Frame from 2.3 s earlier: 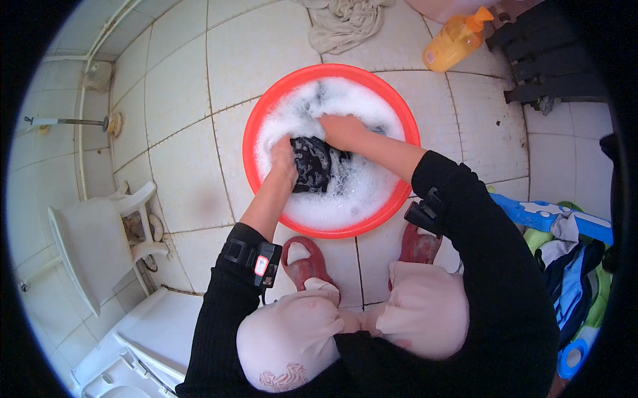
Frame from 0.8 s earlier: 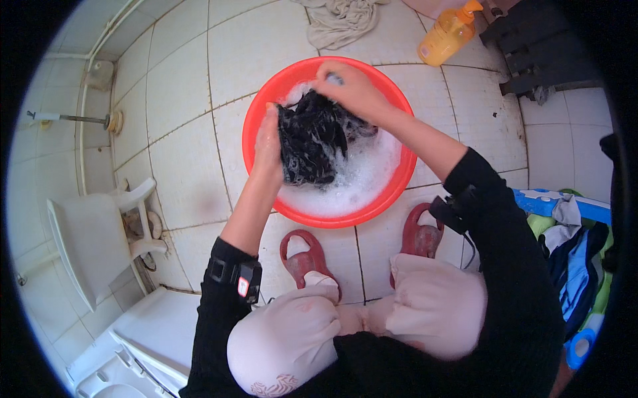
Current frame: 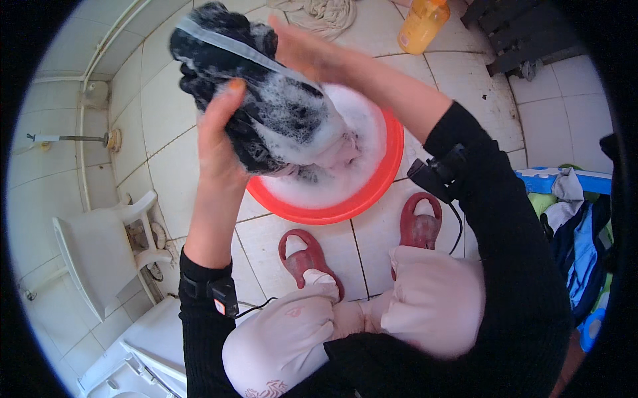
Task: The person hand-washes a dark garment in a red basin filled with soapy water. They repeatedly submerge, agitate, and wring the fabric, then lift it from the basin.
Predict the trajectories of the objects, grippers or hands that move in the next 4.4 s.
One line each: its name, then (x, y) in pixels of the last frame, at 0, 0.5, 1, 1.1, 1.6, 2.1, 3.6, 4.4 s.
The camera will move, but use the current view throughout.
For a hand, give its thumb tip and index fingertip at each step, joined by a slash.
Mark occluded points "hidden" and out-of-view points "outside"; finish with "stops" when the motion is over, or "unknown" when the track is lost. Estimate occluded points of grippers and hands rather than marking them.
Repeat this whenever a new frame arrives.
black garment with a grey stripe: (261, 99) (267, 121) (296, 122) (295, 119) (303, 128) (275, 155) (310, 126) (311, 130)
left hand: (231, 90)/(249, 64) (198, 110)/(205, 92) (294, 146)/(269, 117) (294, 142)/(271, 116) (289, 142)/(264, 111) (332, 178)/(316, 157) (288, 126)/(301, 109) (283, 129)/(293, 122)
right hand: (264, 15)/(232, 53) (327, 111)/(304, 104) (328, 129)/(323, 121) (330, 130)/(330, 129) (329, 120)/(320, 112) (247, 130)/(236, 112) (346, 99)/(342, 82) (340, 119)/(336, 107)

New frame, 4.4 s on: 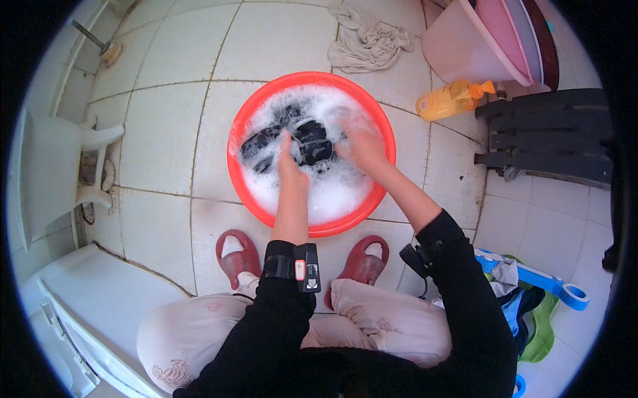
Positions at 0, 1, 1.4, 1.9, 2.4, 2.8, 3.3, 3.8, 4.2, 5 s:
black garment with a grey stripe: (307, 141) (332, 152) (334, 141) (332, 138) (291, 151) (316, 142) (318, 145) (311, 137) (297, 146) (309, 140)
left hand: (284, 129)/(293, 126) (292, 129)/(306, 121) (295, 120)/(315, 110) (313, 128)/(322, 119) (312, 130)/(315, 133) (305, 114)/(320, 112) (301, 132)/(310, 131) (297, 126)/(307, 123) (309, 117)/(324, 113) (302, 119)/(314, 115)
right hand: (338, 144)/(338, 132) (375, 138)/(349, 144) (377, 138)/(352, 140) (381, 132)/(374, 129) (337, 148)/(333, 125) (331, 147)/(336, 131) (332, 136)/(333, 105) (345, 148)/(340, 127) (316, 140)/(331, 128) (324, 148)/(333, 135)

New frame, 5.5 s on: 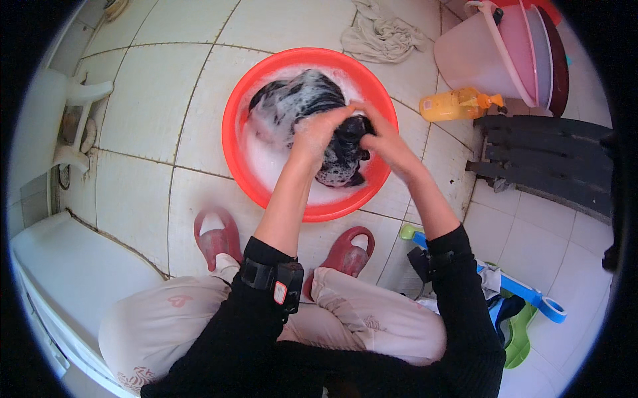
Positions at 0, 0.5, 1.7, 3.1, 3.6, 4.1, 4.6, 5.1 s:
black garment with a grey stripe: (314, 109) (337, 109) (315, 112) (307, 120) (307, 124) (321, 111) (286, 108) (314, 120)
left hand: (347, 107)/(353, 113) (315, 122)/(342, 113) (295, 100)/(298, 100) (292, 108)/(297, 108) (297, 101)/(314, 96) (272, 91)/(287, 83) (298, 103)/(298, 110) (315, 101)/(331, 95)
right hand: (361, 135)/(350, 108) (369, 119)/(363, 99) (348, 133)/(363, 93) (332, 131)/(327, 115) (314, 124)/(331, 108) (355, 137)/(349, 108) (333, 138)/(330, 123) (312, 138)/(328, 120)

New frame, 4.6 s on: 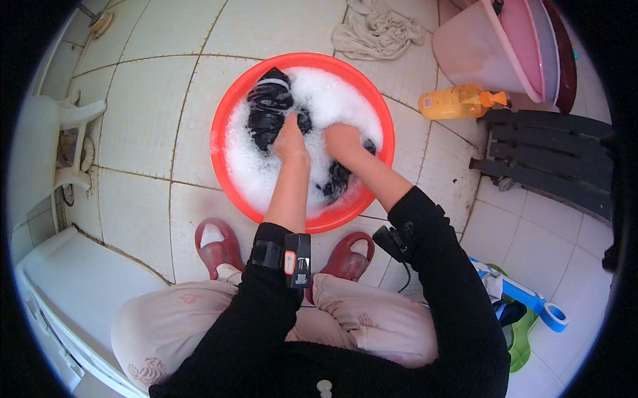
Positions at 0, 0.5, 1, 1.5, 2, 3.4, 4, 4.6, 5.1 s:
black garment with a grey stripe: (279, 114) (304, 130) (314, 114) (296, 122) (297, 146) (284, 151) (316, 137) (321, 118) (314, 112)
left hand: (291, 110)/(291, 115) (303, 111)/(320, 102) (356, 140)/(346, 130) (275, 125)/(241, 119) (265, 114)/(283, 107) (265, 120)/(286, 107) (272, 135)/(247, 143) (334, 158)/(326, 145) (283, 98)/(303, 85)
right hand: (330, 142)/(326, 126) (300, 152)/(318, 129) (322, 138)/(336, 73) (316, 130)/(313, 104) (302, 183)/(284, 152) (284, 154)/(278, 136) (311, 100)/(320, 75) (331, 144)/(342, 146) (347, 101)/(337, 86)

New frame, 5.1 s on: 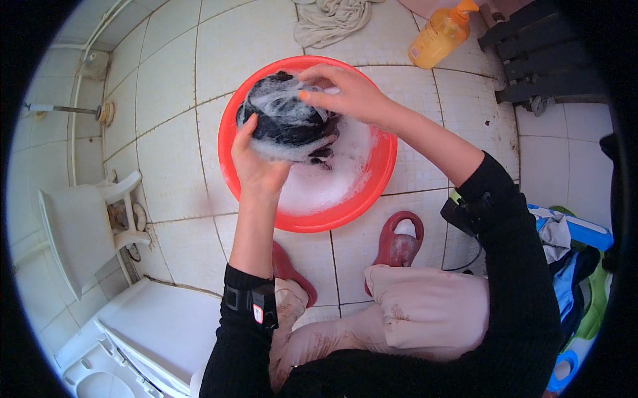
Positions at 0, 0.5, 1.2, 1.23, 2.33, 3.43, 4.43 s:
black garment with a grey stripe: (287, 114) (274, 121) (275, 126) (275, 126) (284, 133) (283, 131) (259, 149)
left hand: (253, 116)/(270, 96) (224, 127)/(237, 98) (241, 126)/(232, 114) (232, 129)/(229, 115) (261, 119)/(274, 110) (258, 119)/(262, 120) (245, 128)/(258, 104)
right hand: (306, 92)/(300, 82) (321, 101)/(310, 120) (315, 105)/(292, 125) (316, 102)/(292, 123) (300, 121)/(295, 120) (293, 124)/(304, 131) (257, 169)/(252, 158)

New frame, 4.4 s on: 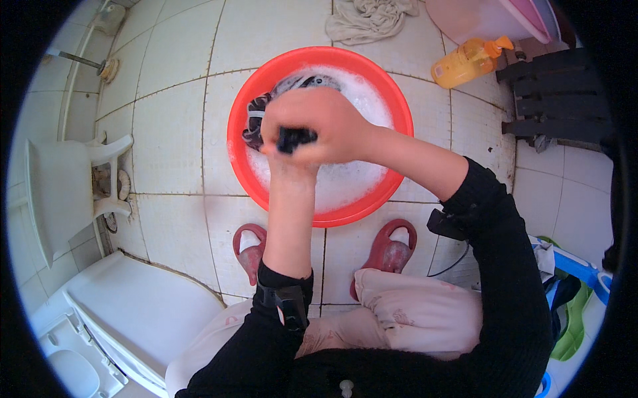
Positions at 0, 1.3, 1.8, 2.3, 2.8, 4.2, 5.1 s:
black garment with a grey stripe: (284, 129) (304, 96) (302, 157) (335, 135) (326, 151) (307, 166) (318, 168)
left hand: (273, 105)/(289, 84) (318, 104)/(315, 99) (274, 117)/(291, 109) (374, 130)/(372, 131) (316, 77)/(331, 94) (300, 91)/(333, 107) (361, 171)/(353, 186)
right hand: (280, 150)/(278, 137) (333, 81)/(325, 99) (309, 78)/(258, 107) (304, 114)/(308, 100) (305, 56)/(315, 103) (369, 78)/(335, 117) (299, 143)/(310, 139)

